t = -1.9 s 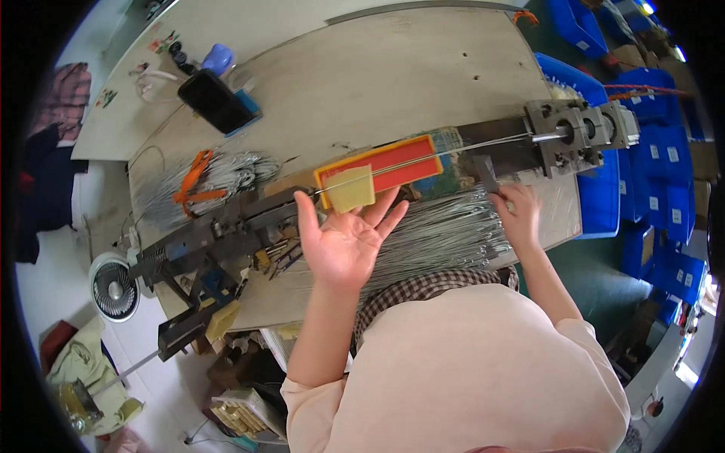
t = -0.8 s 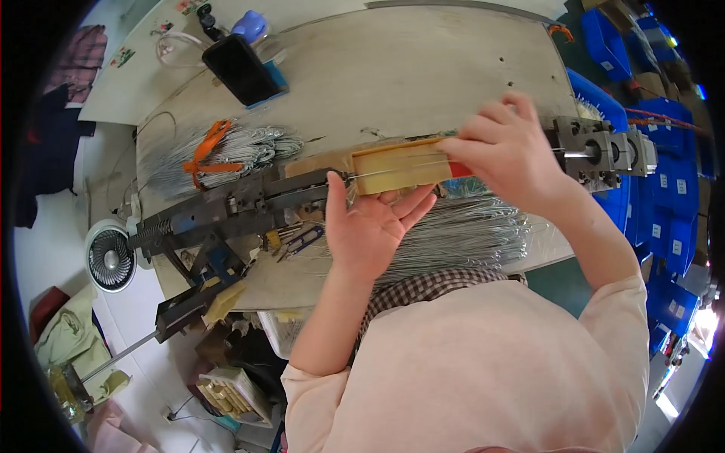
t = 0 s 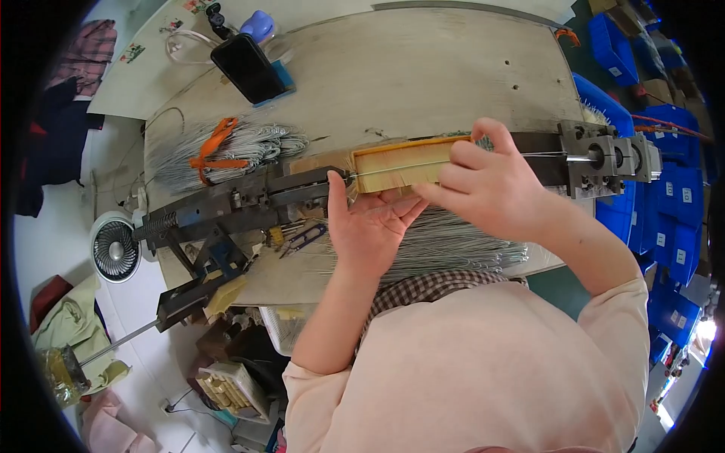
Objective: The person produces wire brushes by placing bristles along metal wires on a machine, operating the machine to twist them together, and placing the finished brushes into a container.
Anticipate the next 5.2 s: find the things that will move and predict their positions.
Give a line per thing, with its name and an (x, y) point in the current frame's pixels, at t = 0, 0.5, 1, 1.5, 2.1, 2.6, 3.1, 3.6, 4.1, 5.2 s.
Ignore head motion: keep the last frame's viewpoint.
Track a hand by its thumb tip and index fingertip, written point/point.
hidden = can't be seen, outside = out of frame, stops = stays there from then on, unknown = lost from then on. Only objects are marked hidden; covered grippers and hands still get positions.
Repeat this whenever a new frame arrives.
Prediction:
red tray with orange rim: (413, 163) (412, 163) (413, 163) (416, 162) (419, 162) (419, 163) (423, 163) (418, 163) (437, 191) (423, 191)
flat metal spreading blade: hidden hidden hidden (434, 163) (449, 165) (464, 167) (463, 163) (462, 162) (511, 177) (534, 224)
yellow bristle wire brush: (408, 166) (408, 165) (410, 166) (417, 164) (427, 162) (427, 163) (432, 164) (424, 166) (461, 165) (461, 165)
left hand: (327, 176)/(393, 154) (328, 174)/(394, 155) (326, 175)/(392, 151) (326, 174)/(391, 153) (325, 172)/(390, 154) (329, 170)/(390, 153) (331, 174)/(390, 153) (338, 168)/(391, 157) (384, 181)/(406, 175) (211, 327)/(226, 327)
right hand: (452, 194)/(442, 191) (462, 160)/(453, 157) (464, 162)/(452, 161) (485, 164)/(463, 152) (494, 179)/(477, 173) (498, 164)/(496, 153) (496, 223)/(477, 173) (492, 217)/(477, 167) (521, 215)/(531, 187) (540, 230)/(538, 222)

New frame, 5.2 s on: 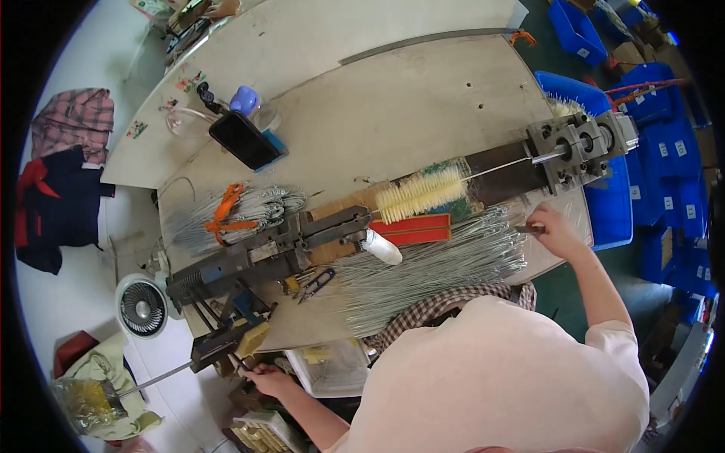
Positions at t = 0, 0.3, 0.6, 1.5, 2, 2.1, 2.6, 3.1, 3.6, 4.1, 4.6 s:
red tray with orange rim: (411, 230) (411, 230) (411, 230) (411, 230) (411, 230) (411, 230) (411, 230) (411, 230) (411, 230) (399, 203) (439, 233)
flat metal spreading blade: (528, 230) (565, 197) (574, 211) (510, 156) (473, 114) (484, 80) (444, 259) (367, 236) (386, 267) (441, 228) (472, 214)
yellow bristle wire brush: (421, 194) (421, 194) (421, 194) (415, 196) (401, 153) (408, 157) stops
folded metal wire: hidden hidden hidden hidden (441, 199) (431, 197) (455, 205) (438, 188) (402, 204) (432, 190) (432, 190)
bunch of yellow bristles: hidden hidden hidden hidden hidden hidden hidden hidden hidden (294, 282) (293, 307)
white wrapped clamp lever: (382, 247) (382, 247) (382, 247) (387, 239) (374, 251) (374, 251) (374, 251) (365, 258) (355, 250) stops
left hand: (241, 372)/(255, 371) (363, 293)/(360, 269) (486, 250)/(460, 195) (434, 267)/(423, 240) (384, 270)/(374, 269) (383, 247)/(374, 248) (388, 255)/(380, 258) (373, 246)/(375, 231) (390, 243)/(362, 228) (306, 291)/(322, 287) (296, 314)/(307, 311)
right hand: (535, 234)/(532, 227) (567, 196)/(563, 185) (588, 197)/(586, 187) (511, 155)/(493, 144) (480, 120)/(467, 113) (492, 89)/(472, 72) (456, 233)/(436, 226) (385, 218)/(369, 214) (388, 239)/(362, 230) (441, 216)/(407, 199) (470, 213)/(462, 203)

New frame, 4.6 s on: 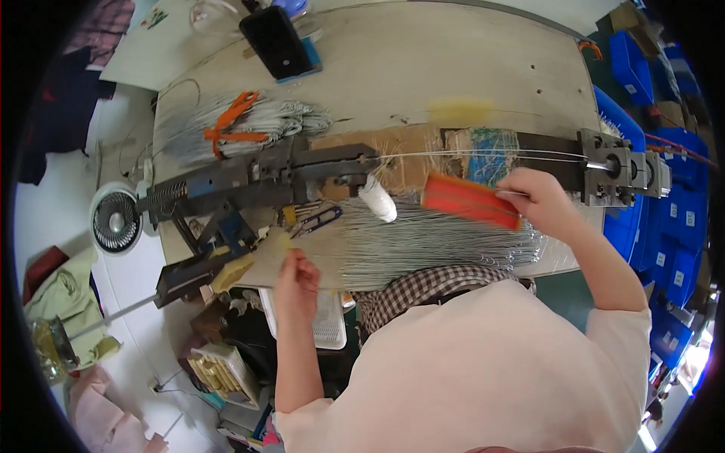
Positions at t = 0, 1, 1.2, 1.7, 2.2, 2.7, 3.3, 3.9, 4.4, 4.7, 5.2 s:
red tray with orange rim: (471, 202) (455, 161) (451, 163) (442, 156) (434, 158) (437, 156) (440, 157) (443, 155) (439, 158) stops
flat metal spreading blade: (510, 193) (492, 121) (488, 126) (463, 139) (435, 155) (433, 153) (430, 151) (441, 146) (450, 141) hidden hidden
bunch of yellow bristles: (284, 242) (424, 167) (421, 164) (419, 153) (427, 157) (433, 154) (435, 157) (433, 155) (444, 156) stops
left hand: (286, 251)/(299, 250) (423, 169)/(444, 188) (381, 143)/(444, 147) (354, 153)/(434, 144) (354, 149)/(429, 142) (353, 151)/(426, 140) (356, 148)/(428, 140) (357, 152)/(426, 142) (358, 148)/(427, 141) (355, 150)/(421, 143) (353, 153)/(421, 140)
right hand: (508, 192)/(503, 179) (492, 141)/(482, 140) (486, 143)/(479, 140) (477, 175)/(465, 168) (491, 157)/(480, 156) (498, 159)/(487, 152) (488, 155)/(480, 149) (482, 169)/(470, 164) (504, 148)/(496, 142) (515, 156)/(503, 144) (503, 180)/(486, 173)

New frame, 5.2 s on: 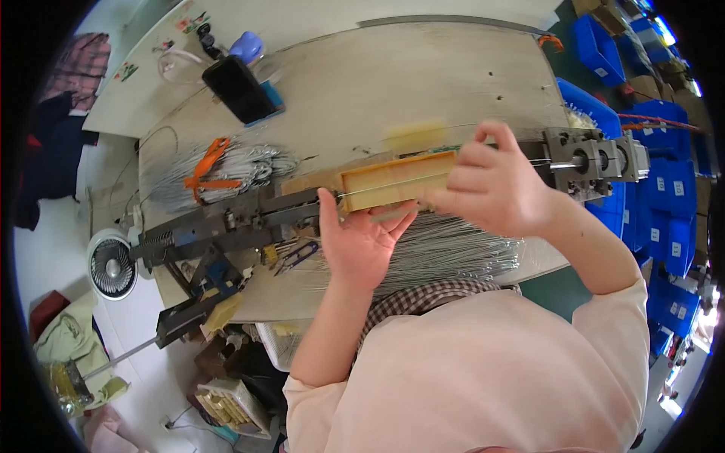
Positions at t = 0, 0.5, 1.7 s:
right hand: (462, 199)/(442, 197) (439, 178)/(421, 171) (474, 235)/(458, 188)

